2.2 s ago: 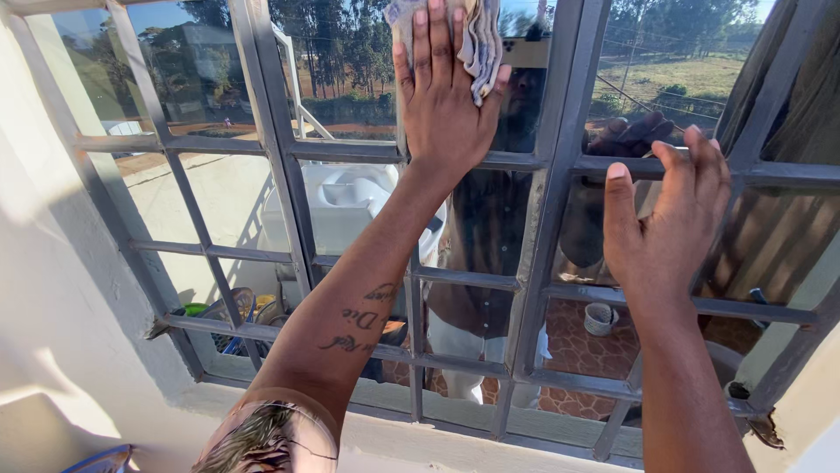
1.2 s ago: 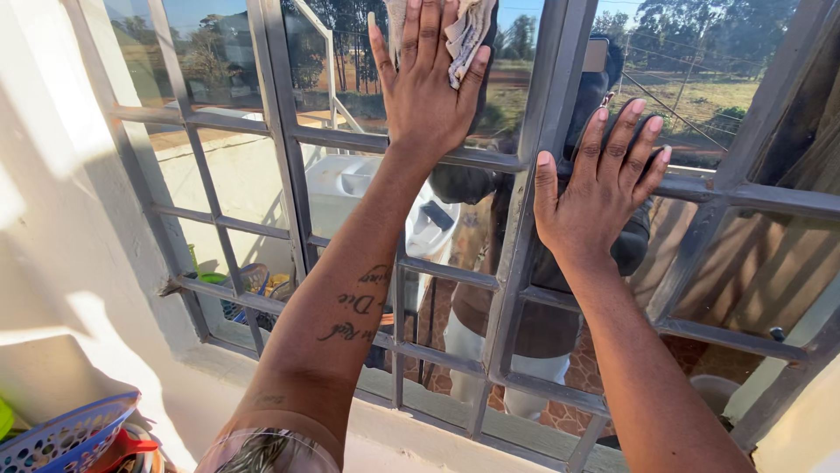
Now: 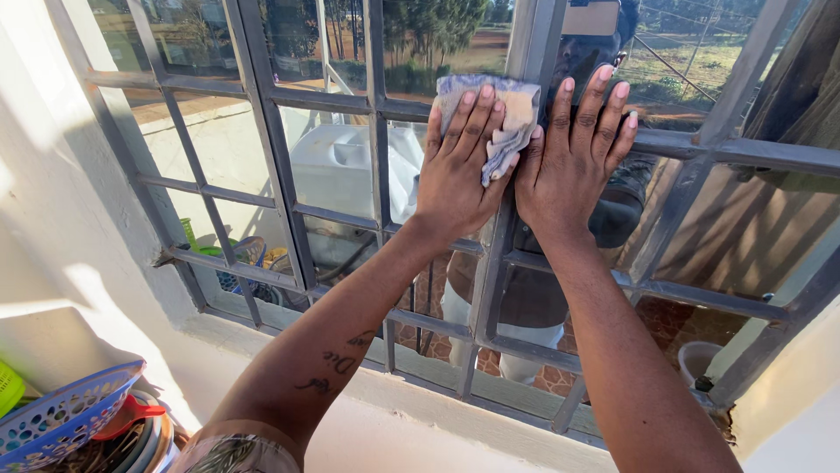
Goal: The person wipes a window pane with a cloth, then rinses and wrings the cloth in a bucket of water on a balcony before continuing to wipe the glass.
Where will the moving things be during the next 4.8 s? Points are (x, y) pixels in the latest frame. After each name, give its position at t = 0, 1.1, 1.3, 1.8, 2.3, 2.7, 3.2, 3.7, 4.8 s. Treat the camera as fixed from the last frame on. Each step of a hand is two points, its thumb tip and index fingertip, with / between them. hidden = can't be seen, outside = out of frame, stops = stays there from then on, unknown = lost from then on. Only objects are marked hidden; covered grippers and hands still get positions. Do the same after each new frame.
white and purple patterned cloth: (490, 120) (339, 32) (281, 10) outside (338, 12) outside (328, 1) (332, 15) (333, 100)
left hand: (510, 154)/(497, 95) (363, 62)/(332, 12) (317, 34)/outside outside (374, 52)/outside (364, 34)/outside (363, 47)/outside (362, 56)/outside (357, 121)/(334, 79)
right hand: (540, 130)/(567, 83) (409, 97)/(429, 47) (405, 98)/(430, 46) (407, 97)/(430, 44) (411, 93)/(433, 40) (409, 94)/(430, 38) (402, 93)/(424, 35) stops

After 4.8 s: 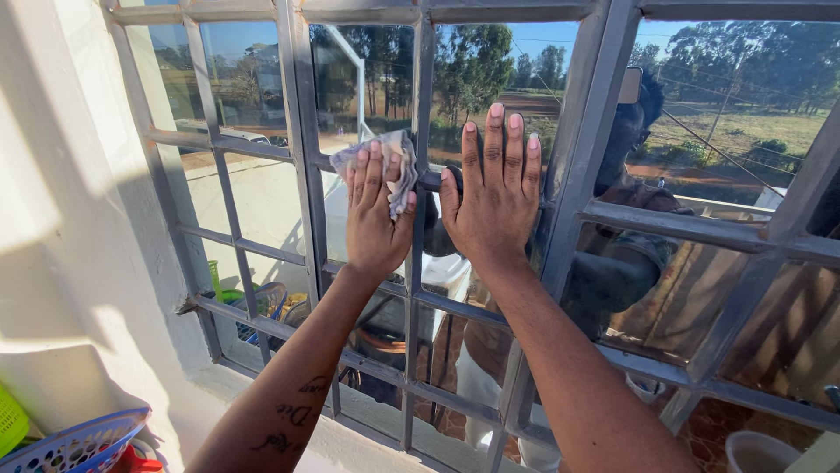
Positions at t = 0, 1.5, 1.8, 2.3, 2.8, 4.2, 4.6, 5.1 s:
white and purple patterned cloth: (378, 168) (441, 153) (477, 123) (574, 120) (681, 62) (647, 100) (659, 161) (721, 215)
left hand: (400, 189)/(381, 150) (465, 178)/(454, 139) (524, 148)/(486, 104) (618, 170)/(614, 107) (730, 122)/(718, 45) (717, 138)/(681, 66) (714, 192)/(704, 117) (738, 261)/(760, 189)
right hand: (445, 170)/(471, 120) (460, 197)/(478, 142) (545, 212)/(566, 175) (647, 221)/(697, 189) (658, 233)/(712, 190) (697, 284)/(773, 236) (693, 289)/(774, 236) (698, 296)/(779, 242)

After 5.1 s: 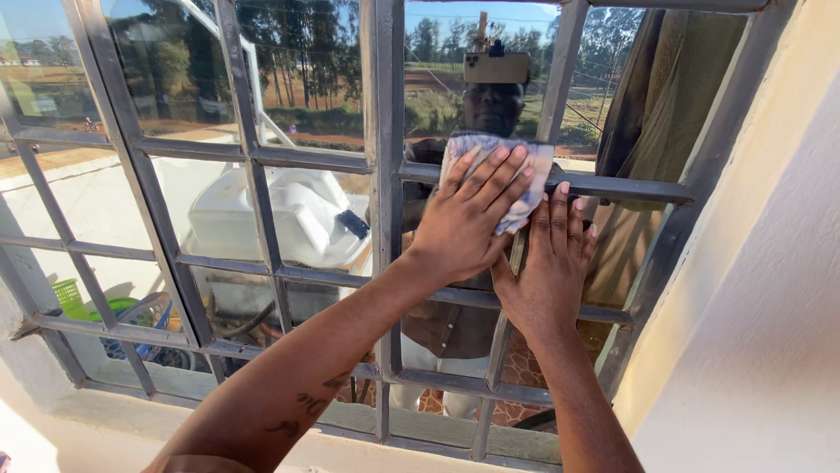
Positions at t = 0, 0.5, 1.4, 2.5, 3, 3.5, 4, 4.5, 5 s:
white and purple patterned cloth: (499, 177) (486, 181) (688, 99) (717, 54) (661, 58) (716, 100) (571, 168) (580, 172) (666, 191)
left hand: (514, 214)/(521, 154) (511, 215)/(511, 164) (586, 278)/(566, 224) (558, 371)/(552, 328) (562, 374)/(552, 332) (552, 376)/(542, 332) (554, 395)/(547, 349) (538, 396)/(533, 352) (522, 409)/(523, 363)
right hand: (496, 247)/(546, 197) (505, 256)/(551, 208) (632, 91)/(711, 50) (607, 67)/(670, 25) (586, 79)/(633, 31) (650, 109)/(708, 74) (536, 181)/(568, 146) (550, 187)/(580, 156) (596, 195)/(634, 166)

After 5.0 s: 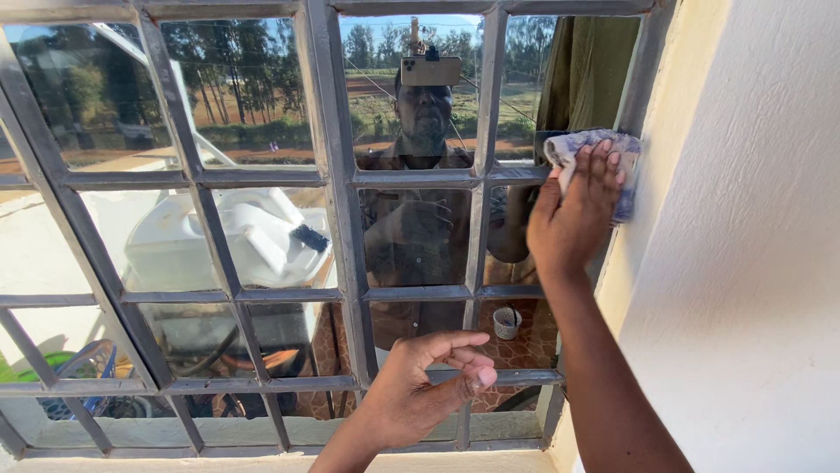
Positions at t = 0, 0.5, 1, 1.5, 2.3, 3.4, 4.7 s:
white and purple patterned cloth: (595, 168) (523, 115) (416, 236) (373, 255) (339, 263) (250, 208) (300, 237)
left hand: (493, 378)/(489, 338) (452, 385)/(454, 346) (385, 391)/(388, 361) (328, 391)/(338, 356) (303, 405)/(316, 374) (228, 382)/(243, 363) (237, 395)/(253, 375)
right hand: (537, 178)/(566, 149) (489, 136)/(516, 96) (389, 256)/(401, 215) (341, 270)/(353, 233) (313, 279)/(309, 242) (229, 240)/(224, 199) (259, 265)/(273, 225)

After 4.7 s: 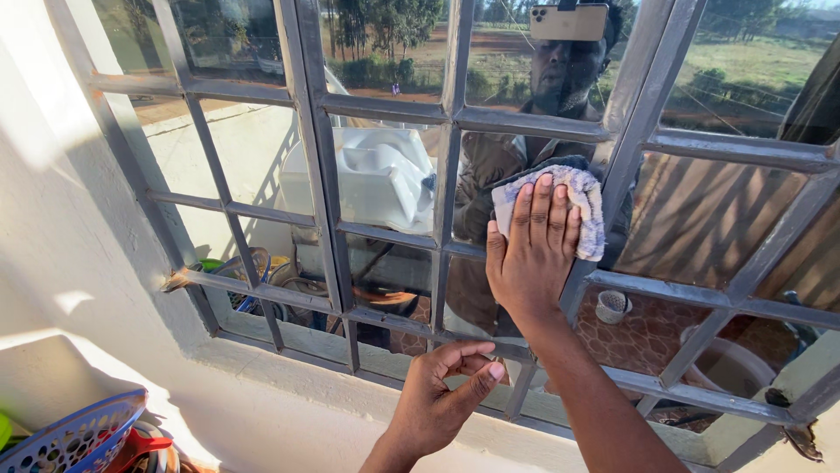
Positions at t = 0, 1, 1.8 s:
white and purple patterned cloth: (550, 210) (465, 255) (514, 243)
left hand: (499, 372)/(493, 349) (485, 377)/(481, 360) (449, 386)/(445, 371)
right hand: (494, 234)/(521, 193) (447, 282)/(437, 247) (494, 263)/(498, 238)

